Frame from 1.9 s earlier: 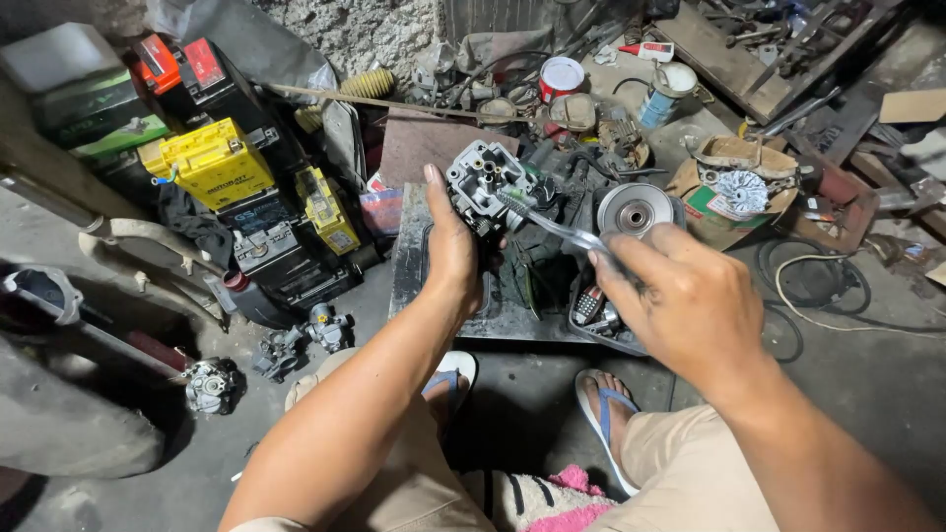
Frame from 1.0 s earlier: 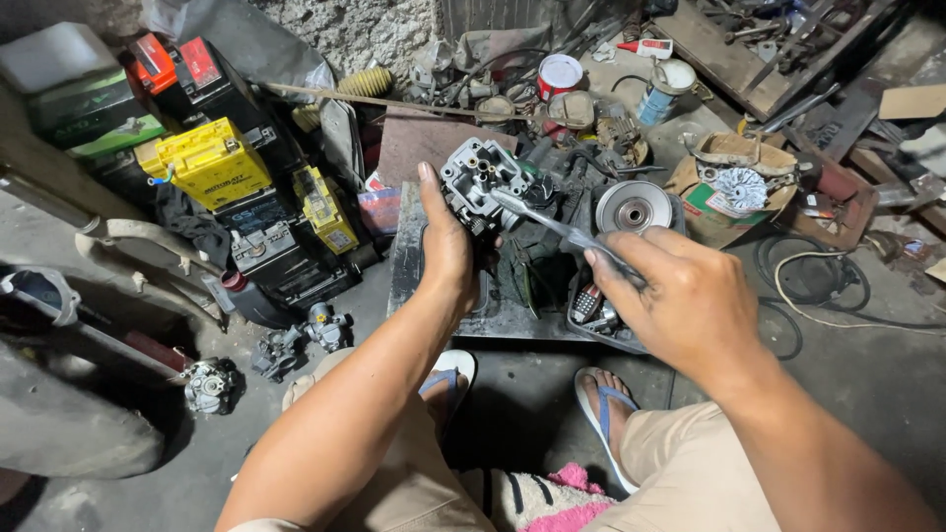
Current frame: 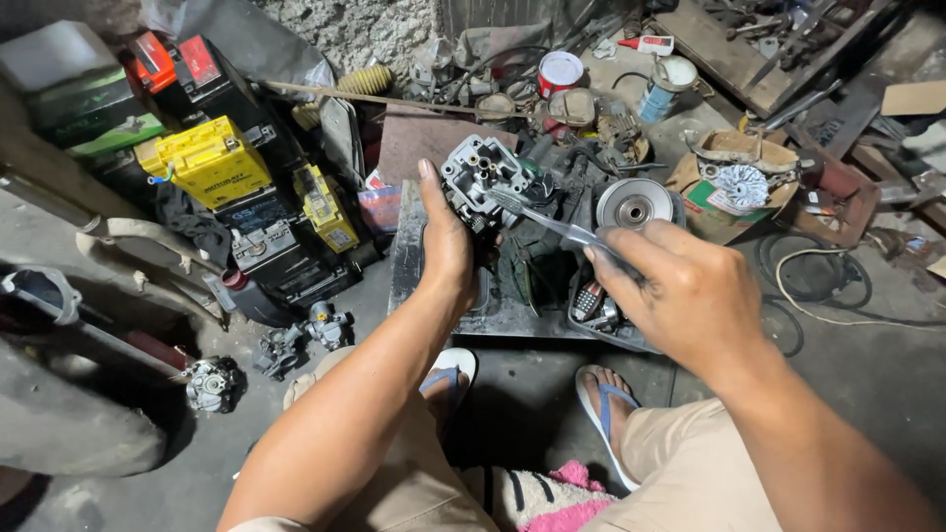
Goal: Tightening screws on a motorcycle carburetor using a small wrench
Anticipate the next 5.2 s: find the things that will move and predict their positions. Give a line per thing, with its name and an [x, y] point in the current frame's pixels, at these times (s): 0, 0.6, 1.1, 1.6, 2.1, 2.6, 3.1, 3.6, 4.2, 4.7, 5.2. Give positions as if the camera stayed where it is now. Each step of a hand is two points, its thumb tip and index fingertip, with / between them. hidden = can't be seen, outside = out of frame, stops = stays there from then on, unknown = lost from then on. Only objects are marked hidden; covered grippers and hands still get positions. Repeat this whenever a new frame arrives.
grey toothbrush: [569, 231] [569, 230] [573, 223] [590, 230] [574, 219] [577, 222] [569, 232] [585, 220] [586, 213] [586, 213] [582, 219]
left hand: [421, 165]/[464, 171] [419, 165]/[461, 172] [424, 164]/[468, 173] [420, 164]/[486, 182] [424, 162]/[488, 182] [419, 164]/[483, 182] [418, 162]/[482, 184] [419, 162]/[477, 167] [417, 163]/[465, 168] [419, 163]/[480, 165] [420, 163]/[476, 167]
right hand: [598, 256]/[606, 242] [599, 256]/[607, 240] [601, 249]/[612, 233] [616, 256]/[631, 240] [603, 251]/[610, 237] [604, 256]/[609, 238] [593, 266]/[600, 250] [610, 253]/[619, 236] [613, 246]/[620, 228] [613, 245]/[621, 229] [607, 252]/[617, 235]

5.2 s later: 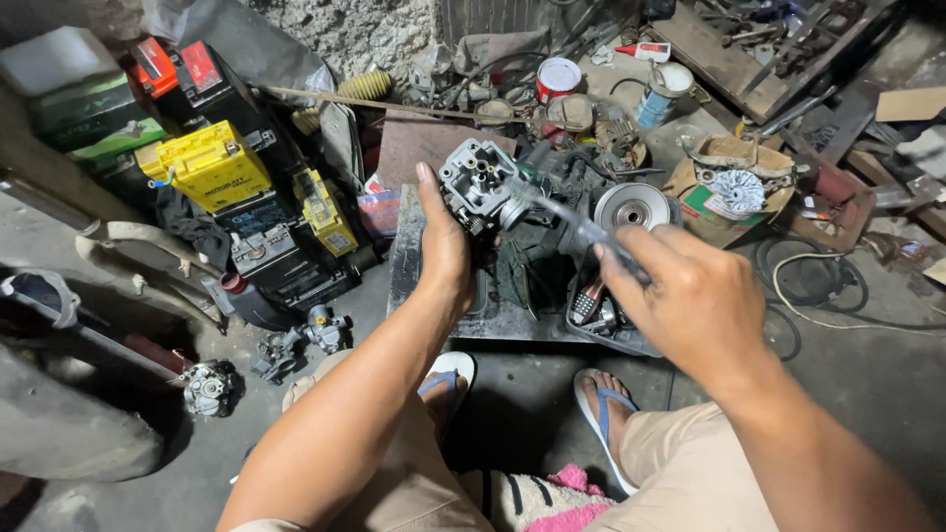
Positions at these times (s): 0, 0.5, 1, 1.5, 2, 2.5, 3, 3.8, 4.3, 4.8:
silver motorcycle carburetor: [482, 186] [480, 187] [477, 185] [469, 184] [500, 197] [518, 209] [525, 214] [523, 204] stops
grey toothbrush: [579, 223] [575, 234] [561, 243] [579, 223] [588, 205] [588, 199] [593, 199] [595, 200] [572, 231] [577, 222]
left hand: [419, 167]/[474, 171] [417, 170]/[476, 170] [414, 170]/[476, 171] [404, 168]/[469, 194] [431, 173]/[485, 177] [455, 181]/[459, 177] [473, 179]/[480, 183] [474, 178]/[464, 191] stops
right hand: [604, 255]/[614, 239] [597, 263]/[605, 252] [588, 271]/[596, 254] [607, 249]/[617, 235] [615, 234]/[622, 220] [613, 231]/[623, 217] [619, 232]/[628, 210] [626, 235]/[632, 219] [604, 265]/[611, 242] [608, 253]/[612, 229]

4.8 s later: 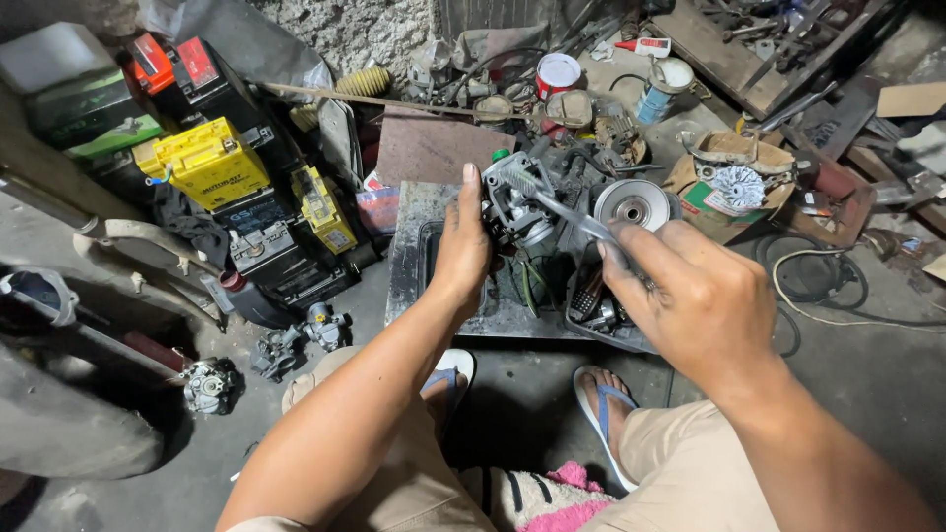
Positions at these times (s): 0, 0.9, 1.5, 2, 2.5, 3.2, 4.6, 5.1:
silver motorcycle carburetor: [519, 199] [519, 199] [484, 183] [482, 182] [486, 183] [488, 183] [514, 204] [525, 210]
grey toothbrush: [578, 219] [564, 235] [586, 227] [573, 228] [575, 219] [581, 205] [598, 187] [584, 209]
left hand: [470, 173]/[465, 189] [463, 173]/[472, 179] [424, 163]/[486, 198] [419, 162]/[491, 196] [421, 165]/[494, 178] [421, 167]/[502, 181] [449, 183]/[449, 164] [471, 166]/[469, 185]
right hand: [610, 250]/[613, 226] [594, 265]/[597, 240] [613, 259]/[617, 236] [595, 257]/[600, 235] [600, 249]/[607, 229] [611, 236]/[619, 217] [625, 220]/[628, 207] [610, 238]/[613, 231]

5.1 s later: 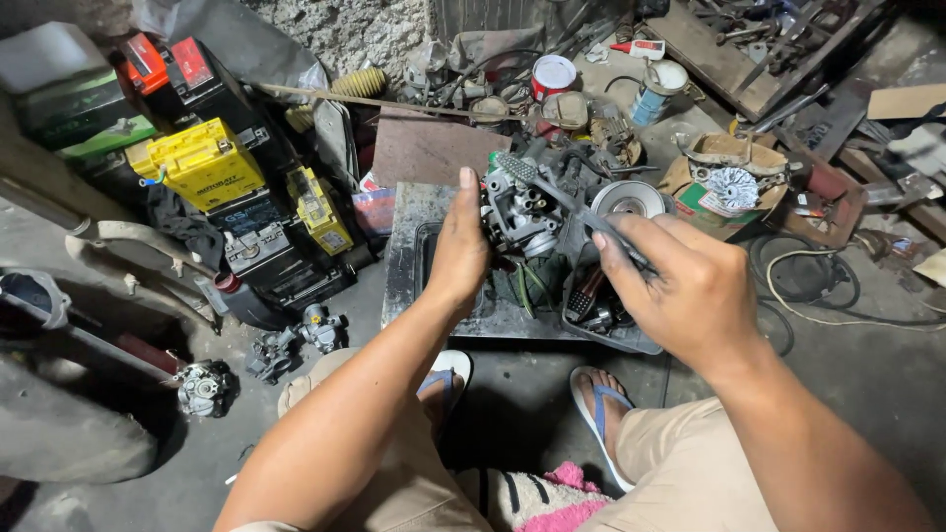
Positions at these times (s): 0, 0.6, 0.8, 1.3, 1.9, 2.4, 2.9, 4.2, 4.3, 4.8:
silver motorcycle carburetor: [519, 210] [519, 198] [516, 199] [513, 196] [505, 194] [480, 183] [481, 183] [502, 198] [506, 198] [518, 209]
grey toothbrush: [576, 208] [575, 219] [569, 227] [567, 226] [560, 232] [578, 224] [578, 212] [584, 202] [583, 199] [578, 212]
left hand: [464, 166]/[463, 185] [474, 173]/[451, 200] [468, 165]/[449, 201] [463, 167]/[455, 196] [442, 166]/[450, 185] [415, 158]/[480, 183] [411, 158]/[477, 181] [429, 166]/[447, 182] [431, 165]/[444, 181] [466, 170]/[460, 188]
right hand: [602, 237]/[605, 230] [600, 250]/[610, 243] [595, 258]/[611, 249] [590, 254]/[603, 243] [582, 260]/[591, 247] [602, 253]/[613, 245] [601, 247]/[609, 233] [608, 232]/[611, 225] [610, 230]/[612, 226] [605, 244]/[614, 235]

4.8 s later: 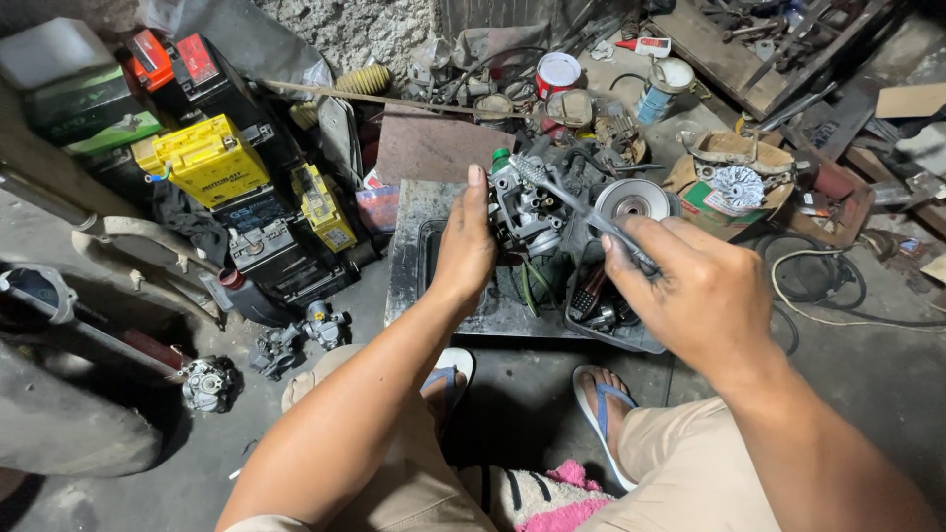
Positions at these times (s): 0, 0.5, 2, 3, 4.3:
silver motorcycle carburetor: [523, 207] [521, 197] [485, 180] [481, 179] [517, 203]
grey toothbrush: [584, 210] [584, 212] [571, 231] [585, 206] [592, 198]
left hand: [472, 168]/[466, 186] [474, 173]/[449, 197] [421, 162]/[484, 171] [409, 165]/[480, 166] [453, 172]/[455, 164]
right hand: [611, 243]/[620, 234] [613, 243]/[622, 228] [603, 259]/[613, 242] [612, 241]/[621, 225] [619, 234]/[628, 215]

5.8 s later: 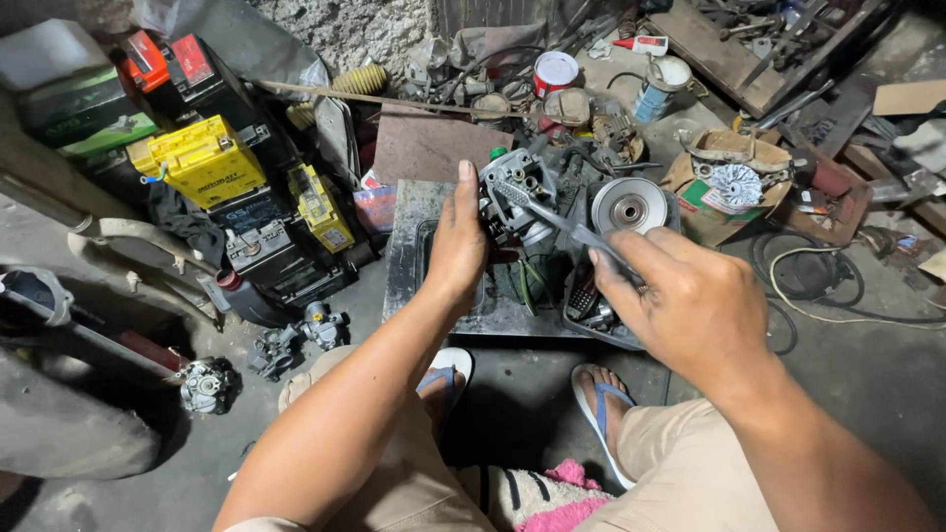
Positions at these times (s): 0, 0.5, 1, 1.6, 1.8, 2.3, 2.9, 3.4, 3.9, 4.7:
silver motorcycle carburetor: [516, 198] [517, 197] [480, 179] [481, 174] [484, 175] [501, 189] [497, 194] [509, 201] [517, 195] [537, 185]
grey toothbrush: [571, 228] [561, 232] [586, 224] [571, 220] [578, 207] [585, 200] [584, 186] [592, 188] [598, 180] [601, 161]
left hand: [466, 171]/[460, 182] [466, 171]/[467, 180] [416, 161]/[483, 169] [414, 160]/[479, 164] [418, 162]/[482, 166] [436, 174]/[434, 159] [426, 159]/[441, 171] [439, 160]/[446, 169] [451, 151]/[457, 156] [487, 141]/[498, 168]
right hand: [600, 260]/[610, 242] [592, 265]/[599, 241] [612, 252]/[624, 234] [598, 249]/[605, 231] [600, 240]/[611, 222] [611, 232]/[621, 213] [606, 216]/[607, 200] [614, 213]/[609, 193] [622, 207]/[618, 189] [628, 182]/[624, 178]

